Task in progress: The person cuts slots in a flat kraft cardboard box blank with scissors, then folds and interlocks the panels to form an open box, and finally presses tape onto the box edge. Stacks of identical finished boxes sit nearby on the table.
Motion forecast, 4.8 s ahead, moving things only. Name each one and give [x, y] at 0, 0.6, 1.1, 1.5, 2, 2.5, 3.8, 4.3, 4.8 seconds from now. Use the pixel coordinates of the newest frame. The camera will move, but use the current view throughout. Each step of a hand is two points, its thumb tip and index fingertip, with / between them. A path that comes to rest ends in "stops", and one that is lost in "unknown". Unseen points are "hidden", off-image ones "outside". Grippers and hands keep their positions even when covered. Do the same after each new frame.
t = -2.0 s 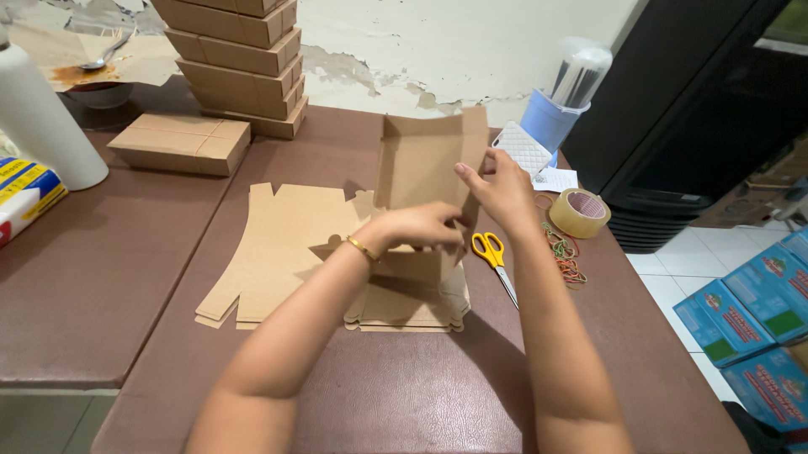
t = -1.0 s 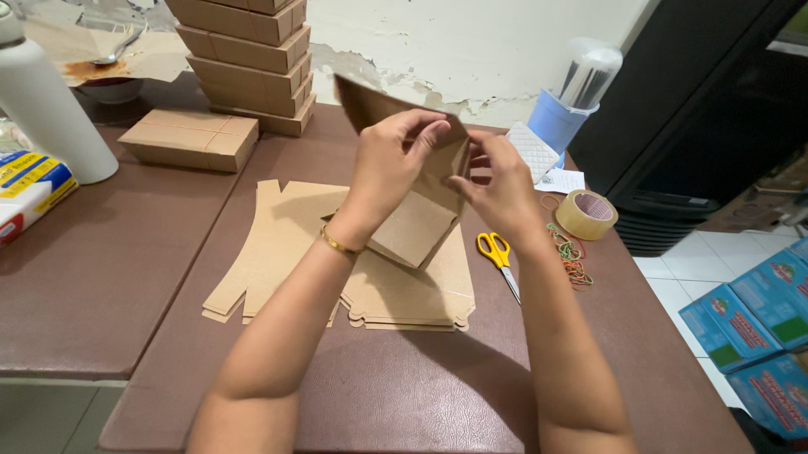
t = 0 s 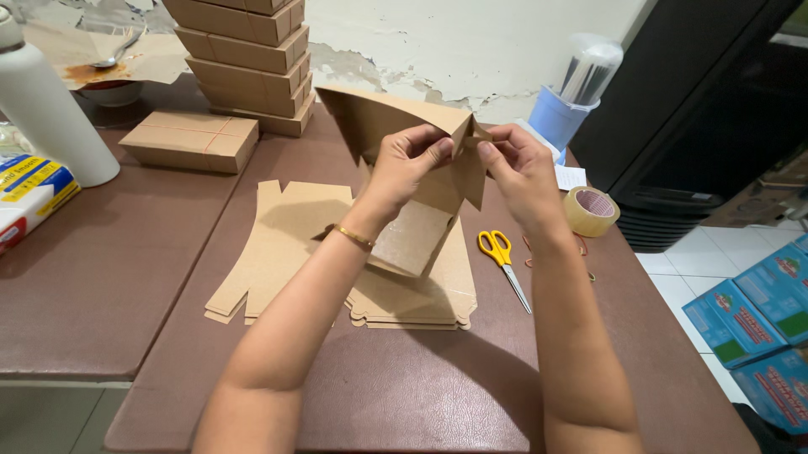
partly folded kraft cardboard box: [410, 180] [409, 182] [402, 181] [394, 182] [387, 179] [359, 156] [375, 159] [376, 175] [382, 177]
left hand: [447, 144]/[455, 142] [451, 146]/[455, 143] [452, 148]/[455, 140] [446, 148]/[449, 137] [444, 142]/[445, 127] [448, 158]/[449, 149] [432, 130]/[430, 145] [455, 163]/[443, 170] [469, 214]/[460, 185]
right hand: [482, 145]/[477, 141] [473, 146]/[473, 143] [471, 147]/[469, 140] [467, 152]/[471, 148] [457, 158]/[452, 141] [478, 153]/[488, 112] [458, 170]/[479, 119] [458, 181]/[473, 150] [470, 188]/[484, 166]

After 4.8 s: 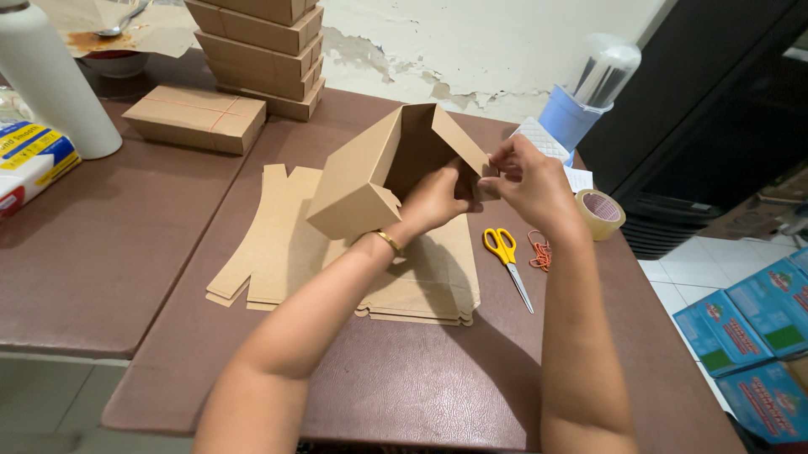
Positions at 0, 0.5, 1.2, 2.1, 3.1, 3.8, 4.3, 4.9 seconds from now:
left hand: [479, 210]/[471, 180] [465, 187]/[467, 175] [463, 182]/[468, 170] [462, 176]/[472, 159] [477, 174]/[471, 168] [470, 192]/[458, 159] [468, 185]/[467, 164] [468, 176]/[470, 163]
right hand: [483, 183]/[498, 161] [485, 176]/[492, 166] [487, 173]/[486, 162] [481, 166]/[481, 159] [488, 166]/[488, 162] [488, 167]/[494, 161] [485, 173]/[490, 167] [480, 172]/[486, 166]

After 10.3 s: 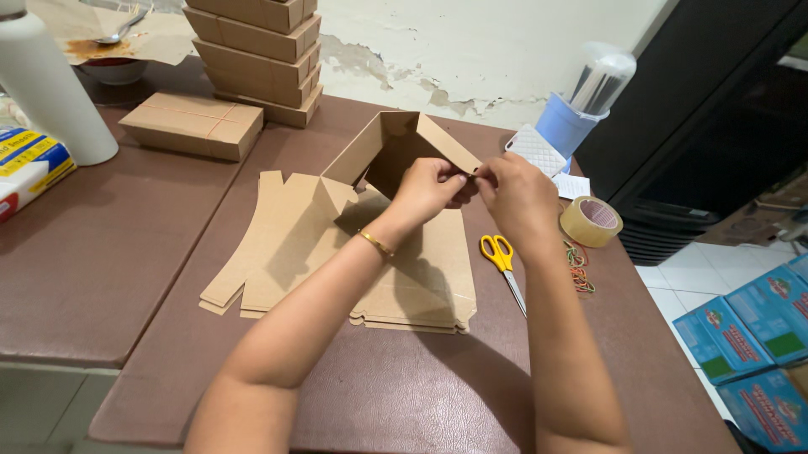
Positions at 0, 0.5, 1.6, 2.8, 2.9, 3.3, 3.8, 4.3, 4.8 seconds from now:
partly folded kraft cardboard box: [393, 168] [395, 170] [389, 167] [384, 166] [383, 166] [382, 168] [380, 143] [426, 175] [419, 208]
left hand: [461, 176]/[467, 180] [462, 175]/[469, 179] [455, 170]/[457, 176] [450, 172]/[456, 176] [451, 172]/[456, 175] [451, 171]/[455, 176] [452, 165]/[436, 149] [467, 239]/[467, 215] [453, 184]/[429, 177]
right hand: [481, 182]/[482, 175] [481, 178]/[480, 168] [473, 177]/[476, 172] [468, 176]/[471, 173] [467, 176]/[470, 174] [466, 177]/[467, 176] [472, 181]/[466, 164] [470, 161]/[474, 160] [452, 204]/[494, 141]

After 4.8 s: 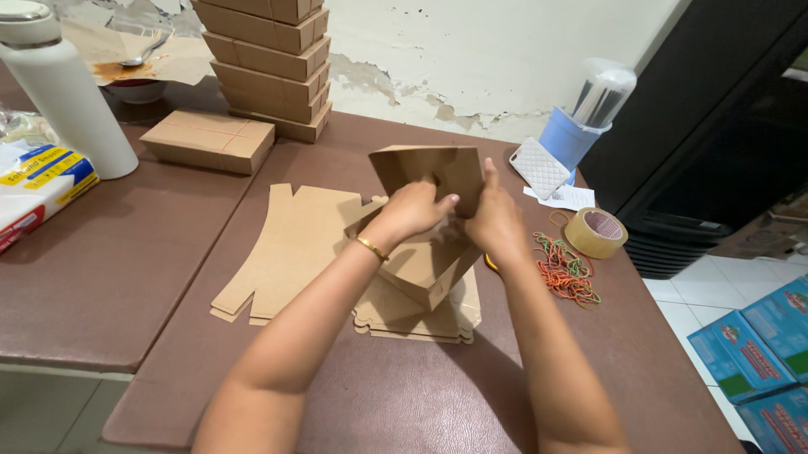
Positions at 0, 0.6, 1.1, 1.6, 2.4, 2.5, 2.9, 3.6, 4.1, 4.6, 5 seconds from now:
partly folded kraft cardboard box: [423, 223] [412, 212] [411, 202] [408, 200] [429, 184] [429, 182] [428, 181] [427, 181] [435, 166] [369, 212] [372, 208]
left hand: [456, 200]/[433, 194] [452, 174]/[437, 136] [444, 158]/[429, 142] [442, 157]/[434, 127] [452, 174]/[453, 139] [451, 170]/[451, 135] [451, 171]/[448, 147] [447, 165]/[449, 154] [439, 163]/[447, 151] [406, 187]/[428, 159] [426, 184]/[431, 177]
right hand: [455, 220]/[495, 159] [448, 226]/[493, 153] [467, 206]/[478, 207] [474, 200]/[471, 180] [466, 185]/[477, 182] [468, 182]/[482, 185] [469, 182]/[484, 185] [465, 174]/[471, 165] [464, 187]/[471, 150] [434, 205]/[444, 143] [449, 185]/[448, 150]

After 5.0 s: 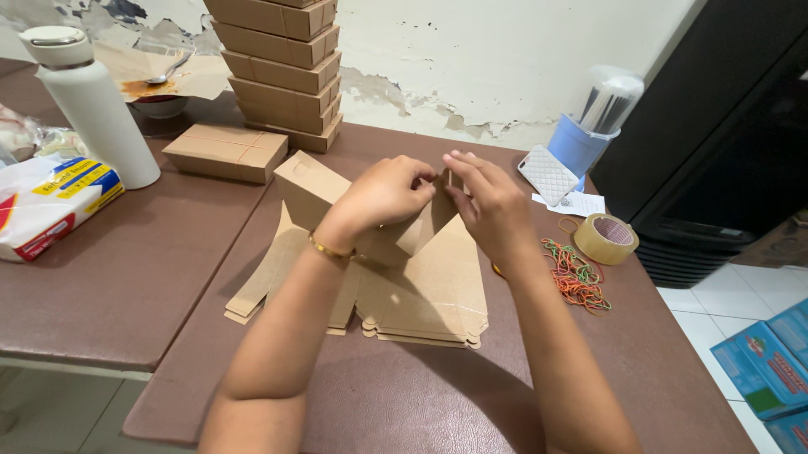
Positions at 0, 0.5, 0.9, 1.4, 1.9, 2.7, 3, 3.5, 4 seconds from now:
partly folded kraft cardboard box: [375, 212] [372, 215] [372, 212] [372, 213] [373, 213] [366, 218] [366, 218] [427, 213] [487, 183]
left hand: [427, 188]/[433, 181] [431, 179]/[423, 183] [432, 178]/[421, 186] [430, 181]/[423, 184] [437, 183]/[425, 180] [434, 193]/[446, 174] [432, 194]/[442, 173] [447, 201]/[466, 184] [487, 235]/[433, 130]
right hand: [450, 189]/[447, 154] [455, 187]/[449, 166] [452, 190]/[444, 181] [451, 197]/[442, 187] [451, 201]/[446, 184] [455, 204]/[454, 192] [448, 200]/[458, 180] [474, 231]/[472, 209] [521, 160]/[516, 167]

